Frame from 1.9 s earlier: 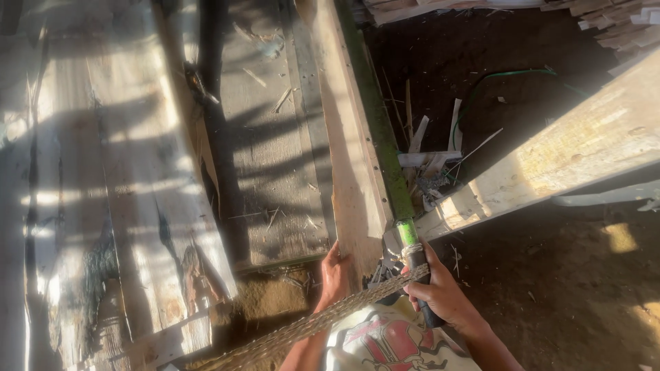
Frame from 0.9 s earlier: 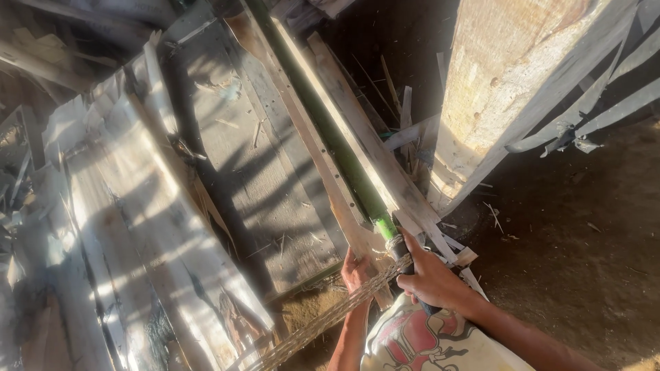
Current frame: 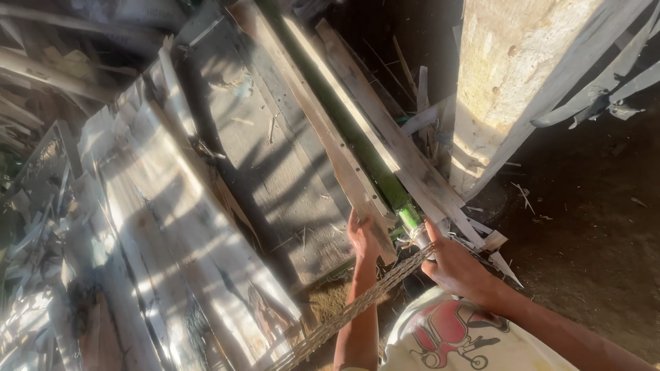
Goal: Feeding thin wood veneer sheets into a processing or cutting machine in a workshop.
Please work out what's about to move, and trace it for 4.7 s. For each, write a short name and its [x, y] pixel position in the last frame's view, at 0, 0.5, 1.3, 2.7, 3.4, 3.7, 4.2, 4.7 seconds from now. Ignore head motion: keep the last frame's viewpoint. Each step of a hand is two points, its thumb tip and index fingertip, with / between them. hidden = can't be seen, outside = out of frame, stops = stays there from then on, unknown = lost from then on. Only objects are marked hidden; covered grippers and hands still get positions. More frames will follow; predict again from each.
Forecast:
long narrow veneer strip: [320, 134] [323, 132] [329, 138] [325, 148] [346, 150] [348, 148] [339, 140] [341, 141]
left hand: [368, 216]/[357, 203] [370, 212]/[358, 199] [372, 215]/[357, 205] [371, 225]/[360, 213] [408, 232]/[387, 214] [420, 235]/[401, 218] [405, 220]/[386, 204] [404, 221]/[386, 206]
right hand: [429, 264]/[434, 216] [431, 263]/[435, 218] [442, 250]/[437, 214] [434, 253]/[433, 224] [432, 257]/[426, 222] [434, 258]/[427, 225] [437, 253]/[429, 217] [432, 252]/[428, 220]

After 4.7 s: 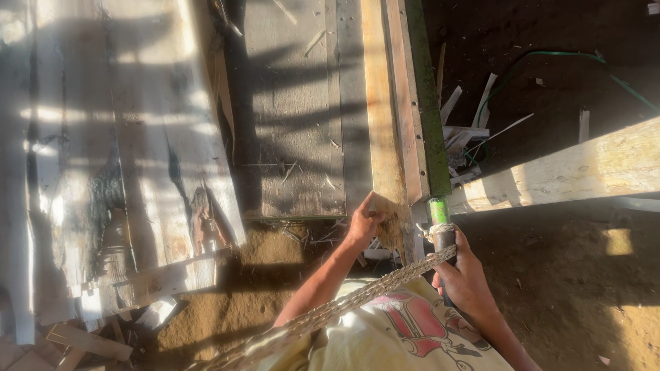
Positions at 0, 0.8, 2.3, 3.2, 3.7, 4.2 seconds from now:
green cutter blade lever: [424, 101] [385, 94] [403, 104] [435, 82] [446, 95] [446, 95]
long narrow veneer strip: [381, 111] [375, 114] [381, 115] [369, 97] [380, 96] [301, 104]
left hand: [383, 216]/[372, 194] [385, 211]/[373, 188] [379, 174]/[366, 144] [361, 181]/[355, 168] [378, 180]/[380, 181] [347, 161]/[348, 157]
right hand: [432, 256]/[440, 228] [419, 247]/[426, 225] [432, 242]/[444, 212] [438, 249]/[439, 225] [395, 246]/[395, 226] [423, 233]/[418, 236]

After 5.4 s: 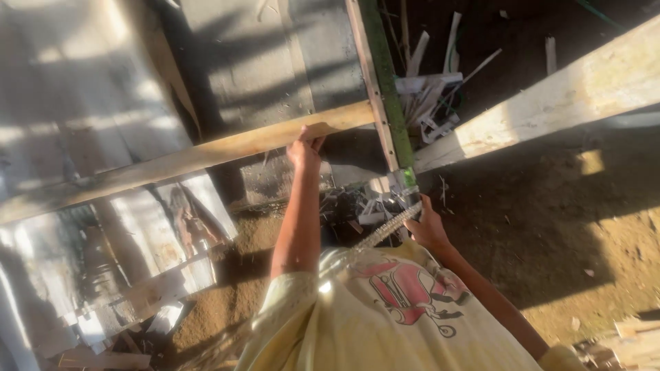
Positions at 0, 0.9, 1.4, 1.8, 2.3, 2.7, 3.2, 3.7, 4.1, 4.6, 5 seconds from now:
green cutter blade lever: [383, 77] [387, 39] [393, 39] [407, 68] [384, 39] stops
long narrow veneer strip: [191, 160] [286, 117] [226, 128] [108, 100] [101, 113] stops
bundle of veneer offcuts: hidden hidden hidden hidden [378, 82] [373, 81] [370, 64] [377, 66] [370, 86] [369, 82] [364, 72]
left hand: [304, 127]/[299, 127] [308, 212]/[316, 211] [254, 205]/[247, 201] [208, 207]/[193, 188] [340, 145]/[323, 127] [352, 138]/[334, 118] [355, 135]/[333, 117] [359, 133]/[333, 115] [358, 136]/[335, 114] [364, 133]/[336, 113] [362, 132]/[335, 115]
right hand: [404, 216]/[413, 193] [421, 218]/[430, 197] [427, 213]/[431, 194] [433, 213]/[434, 190] [393, 189]/[401, 180] [382, 183]/[404, 172] [383, 182]/[407, 174] [394, 161]/[396, 157] [385, 167]/[385, 165] [378, 153]/[386, 145] [373, 144]/[378, 147]

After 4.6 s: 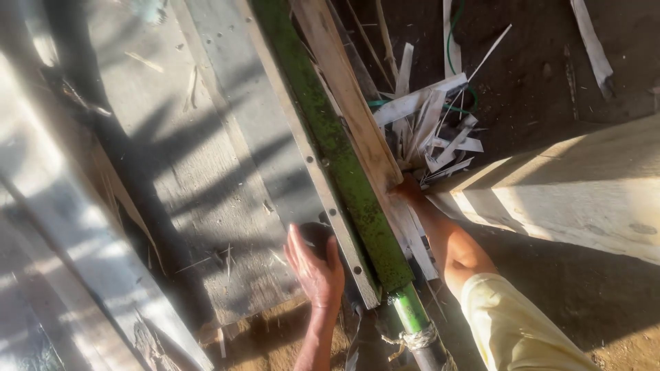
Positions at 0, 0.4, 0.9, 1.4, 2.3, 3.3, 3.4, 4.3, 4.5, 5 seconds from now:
green cutter blade lever: [330, 139] [330, 139] [330, 139] [330, 139] [330, 139] [330, 139] [330, 139] [330, 139] [323, 148] [321, 169]
bundle of veneer offcuts: [356, 113] [346, 102] [348, 108] [371, 251] hidden outside outside outside stops
tan veneer strip with dark end: hidden hidden hidden hidden hidden [143, 188] [146, 183] [177, 171] [180, 167] [203, 193]
left hand: [332, 238]/[290, 226] [330, 237]/[291, 227] [330, 237]/[294, 226] [320, 222]/[298, 202] [110, 335]/[132, 293] [261, 255]/[225, 262] [260, 251]/[223, 262] [255, 227]/[237, 230] [256, 225]/[245, 228] [280, 257]/[270, 246]
right hand: [386, 191]/[394, 175] [379, 179]/[388, 177] [397, 182]/[407, 185] [440, 194]/[448, 196] [140, 345]/[161, 300] [375, 325]/[365, 297] [398, 317]/[392, 294] [427, 289]/[423, 269] [435, 282]/[422, 274] [366, 292]/[362, 271]

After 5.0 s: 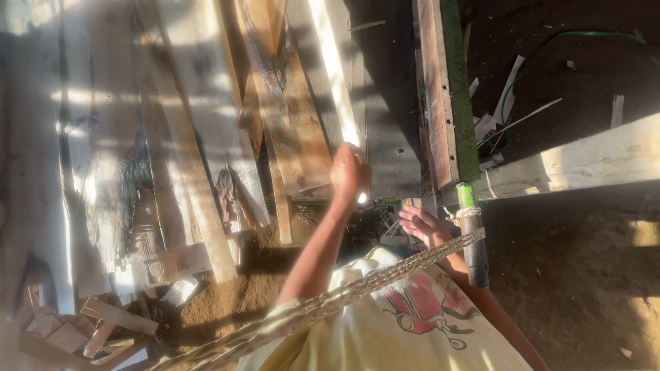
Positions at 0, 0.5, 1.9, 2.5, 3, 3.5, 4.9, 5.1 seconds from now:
green cutter blade lever: [455, 88] [455, 88] [469, 90] [464, 90] [470, 95] [460, 105] [510, 117] [510, 117]
tan veneer strip with dark end: [336, 77] [374, 88] [416, 86] [419, 81] [416, 82] [414, 92] [408, 117] [408, 120]
left hand: [353, 162]/[355, 148] [385, 197]/[369, 176] [406, 182]/[399, 152] [411, 171]/[403, 142] [410, 171]/[401, 140] [404, 167]/[399, 136] [398, 199]/[403, 194] [407, 190]/[396, 184]
right hand: [416, 214]/[407, 208] [401, 220]/[397, 211] [466, 259]/[495, 210] [462, 245]/[486, 209] [465, 244]/[491, 205] [466, 239]/[480, 206] [420, 214]/[413, 209] [414, 214]/[414, 208]

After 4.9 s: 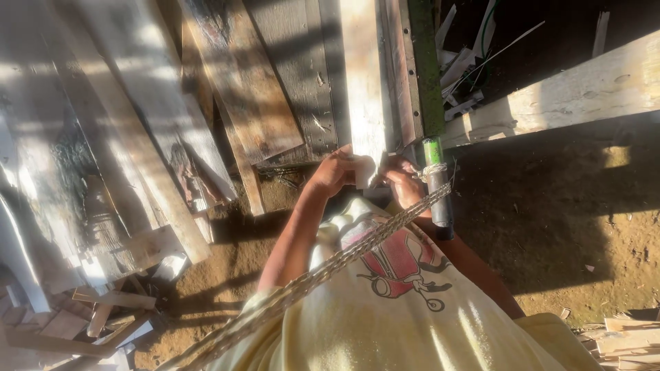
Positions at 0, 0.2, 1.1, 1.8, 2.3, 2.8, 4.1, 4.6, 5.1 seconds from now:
green cutter blade lever: [423, 52] [423, 52] [423, 52] [423, 52] [443, 63] [418, 74] outside outside hidden
tan veneer strip with dark end: [364, 62] [363, 65] [346, 64] [324, 42] [179, 105] [208, 122] [203, 138] [223, 106] [141, 104]
left hand: [361, 156]/[366, 150] [368, 146]/[358, 140] [349, 134]/[357, 127] [348, 104]/[354, 106] [293, 111]/[288, 107] [317, 107]/[314, 107] [311, 165]/[309, 160] [299, 174]/[292, 166] [212, 205]/[209, 193]
right hand: [387, 168]/[380, 164] [380, 170]/[380, 164] [426, 181]/[423, 170] [409, 199]/[404, 191] [478, 217]/[464, 181] [427, 222]/[449, 178] [461, 186]/[446, 174] [351, 211]/[346, 193] [252, 198]/[256, 175]

